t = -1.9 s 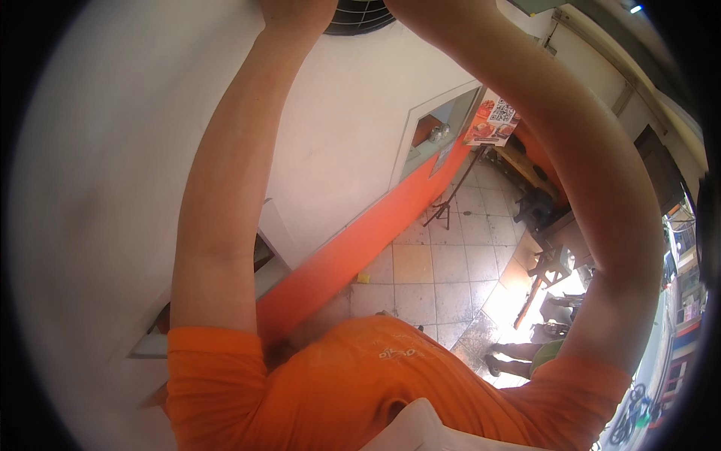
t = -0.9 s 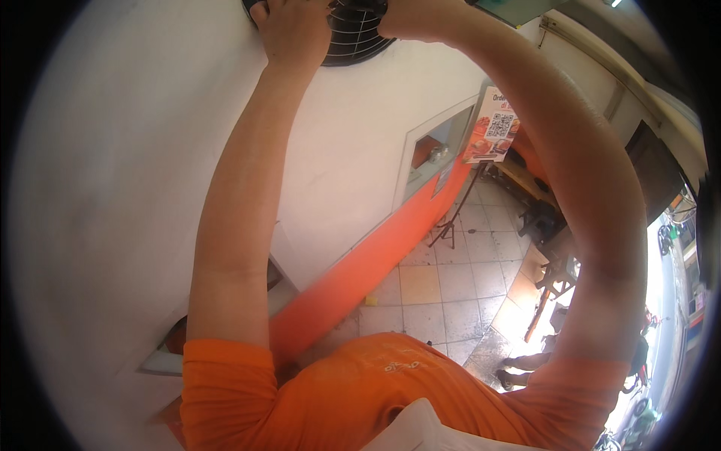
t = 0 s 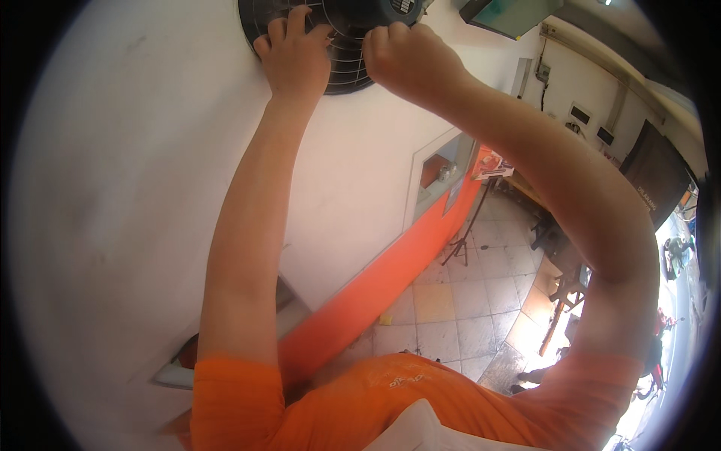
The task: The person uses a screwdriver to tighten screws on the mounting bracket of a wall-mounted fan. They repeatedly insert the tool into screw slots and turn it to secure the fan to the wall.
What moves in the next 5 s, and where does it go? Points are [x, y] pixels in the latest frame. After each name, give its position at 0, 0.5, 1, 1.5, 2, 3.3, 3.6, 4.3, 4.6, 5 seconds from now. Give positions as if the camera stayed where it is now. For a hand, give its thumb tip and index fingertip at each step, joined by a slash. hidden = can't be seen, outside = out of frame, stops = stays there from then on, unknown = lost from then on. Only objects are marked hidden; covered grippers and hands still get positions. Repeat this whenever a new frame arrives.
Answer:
black-handled screwdriver: hidden hidden hidden hidden hidden [479, 355] [429, 193] [447, 126] [384, 95] [437, 97]
left hand: [323, 38]/[327, 29] [327, 40]/[327, 29] [323, 40]/[325, 30] [323, 39]/[324, 29] [313, 37]/[316, 28] [233, 337]/[209, 332] [227, 203]/[197, 180] [241, 179]/[217, 154] [242, 176]/[221, 153] [216, 162]/[204, 129]
right hand: [389, 55]/[396, 56] [385, 38]/[392, 40] [380, 48]/[388, 58] [380, 65]/[384, 62] [366, 45]/[369, 49] [473, 366]/[475, 363] [434, 211]/[433, 203] [424, 118]/[419, 110] [399, 113]/[398, 107] [414, 101]/[407, 97]

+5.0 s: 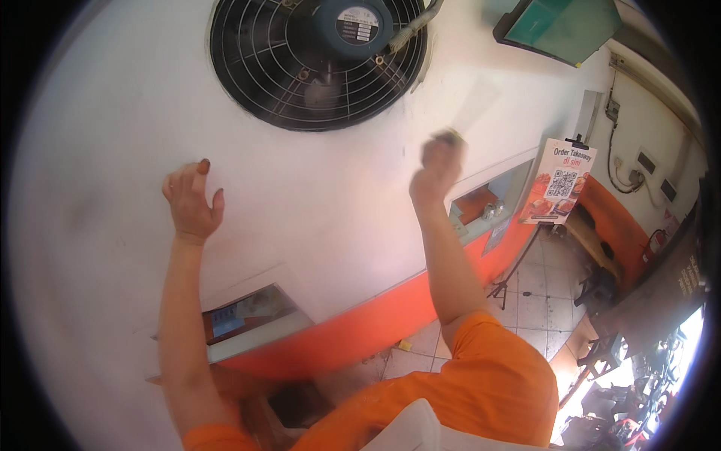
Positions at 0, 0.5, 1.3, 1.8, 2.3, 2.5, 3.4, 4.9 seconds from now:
black-handled screwdriver: [453, 134] [465, 127] [488, 135] [489, 145] [484, 120] [482, 117] [431, 112] [403, 115]
left hand: [218, 187]/[205, 161] [179, 153]/[166, 129] [192, 150]/[179, 126] [194, 147]/[182, 124] [194, 145]/[180, 121] [194, 145]/[181, 120] [190, 144]/[183, 121] [184, 146]/[177, 121]
right hand: [423, 138]/[420, 132] [441, 132]/[438, 125] [471, 114]/[453, 114] [454, 120]/[440, 123] [458, 108]/[447, 106] [458, 108]/[447, 104] [468, 116]/[453, 113] [439, 106]/[435, 110]

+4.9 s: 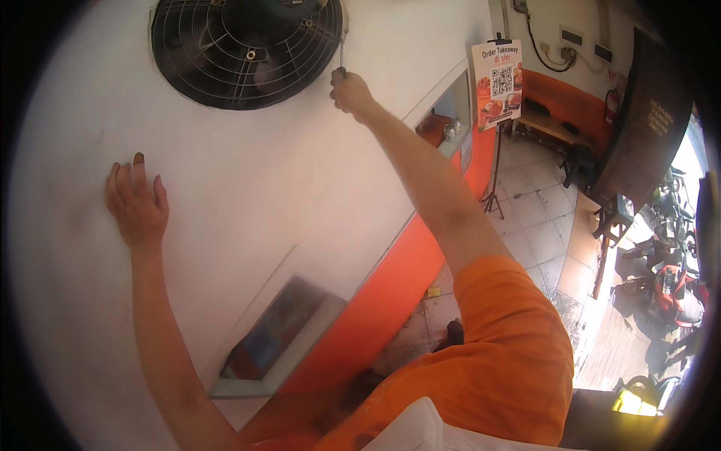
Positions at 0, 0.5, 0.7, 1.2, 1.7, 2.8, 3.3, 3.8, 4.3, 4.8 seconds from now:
black-handled screwdriver: [341, 68] [434, 45] [351, 53] [379, 66] [368, 57] [363, 55] [359, 55] [356, 53] [363, 56] [365, 43]
left hand: [154, 176]/[140, 153] [150, 179]/[135, 156] [149, 181]/[132, 159] [144, 189]/[125, 169] [142, 192]/[121, 173] [139, 193]/[117, 174] stops
right hand: [369, 46]/[367, 53] [416, 41]/[400, 44] [350, 56]/[346, 70] [387, 68]/[385, 78] [374, 59]/[375, 63] [368, 59]/[366, 61] [366, 58]/[365, 59] [363, 56]/[362, 56] [369, 59]/[371, 62] [372, 46]/[381, 52]

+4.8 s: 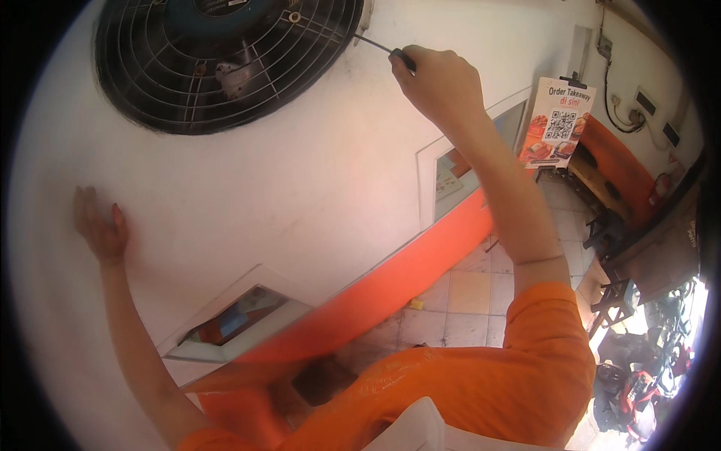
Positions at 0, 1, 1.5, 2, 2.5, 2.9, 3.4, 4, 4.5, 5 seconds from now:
black-handled screwdriver: [391, 52] [398, 22] [401, 19] [401, 27] [376, 62] [386, 56] [397, 45] [373, 62] [372, 68] [358, 74]
left hand: [110, 202]/[88, 186] [116, 188]/[99, 177] stops
right hand: [398, 59]/[411, 68] [401, 23]/[427, 29] [402, 24]/[425, 24] [404, 30]/[431, 32] [382, 62]/[412, 66] [387, 59]/[415, 60] [398, 50]/[423, 48] [376, 63]/[404, 61] [369, 74]/[399, 74] [357, 84]/[389, 88]

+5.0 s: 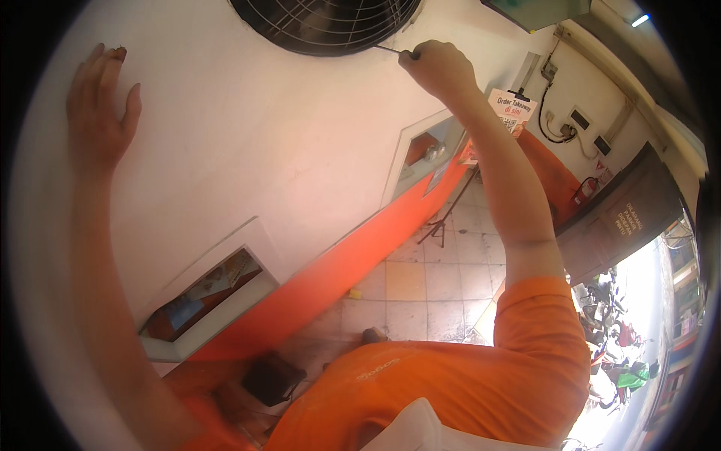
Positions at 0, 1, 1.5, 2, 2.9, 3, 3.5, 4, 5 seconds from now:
black-handled screwdriver: [400, 52] [358, 42] hidden hidden hidden hidden hidden hidden hidden
left hand: [126, 79]/[123, 50] [143, 77]/[138, 48] stops
right hand: [401, 59]/[416, 69] [363, 52]/[369, 63] unknown

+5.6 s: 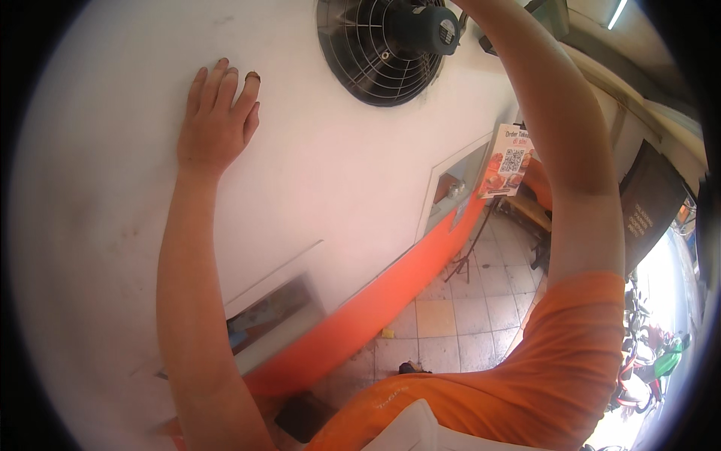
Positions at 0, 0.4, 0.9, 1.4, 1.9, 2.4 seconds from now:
black-handled screwdriver: hidden hidden hidden hidden [364, 99] [388, 133]
left hand: [250, 101]/[251, 74] [251, 102]/[253, 75] [249, 102]/[251, 75] [247, 100]/[248, 75] [241, 100]/[246, 73] [233, 102]/[236, 78]
right hand: outside outside outside [362, 0]/[373, 12] [367, 106]/[375, 110] [394, 140]/[391, 140]

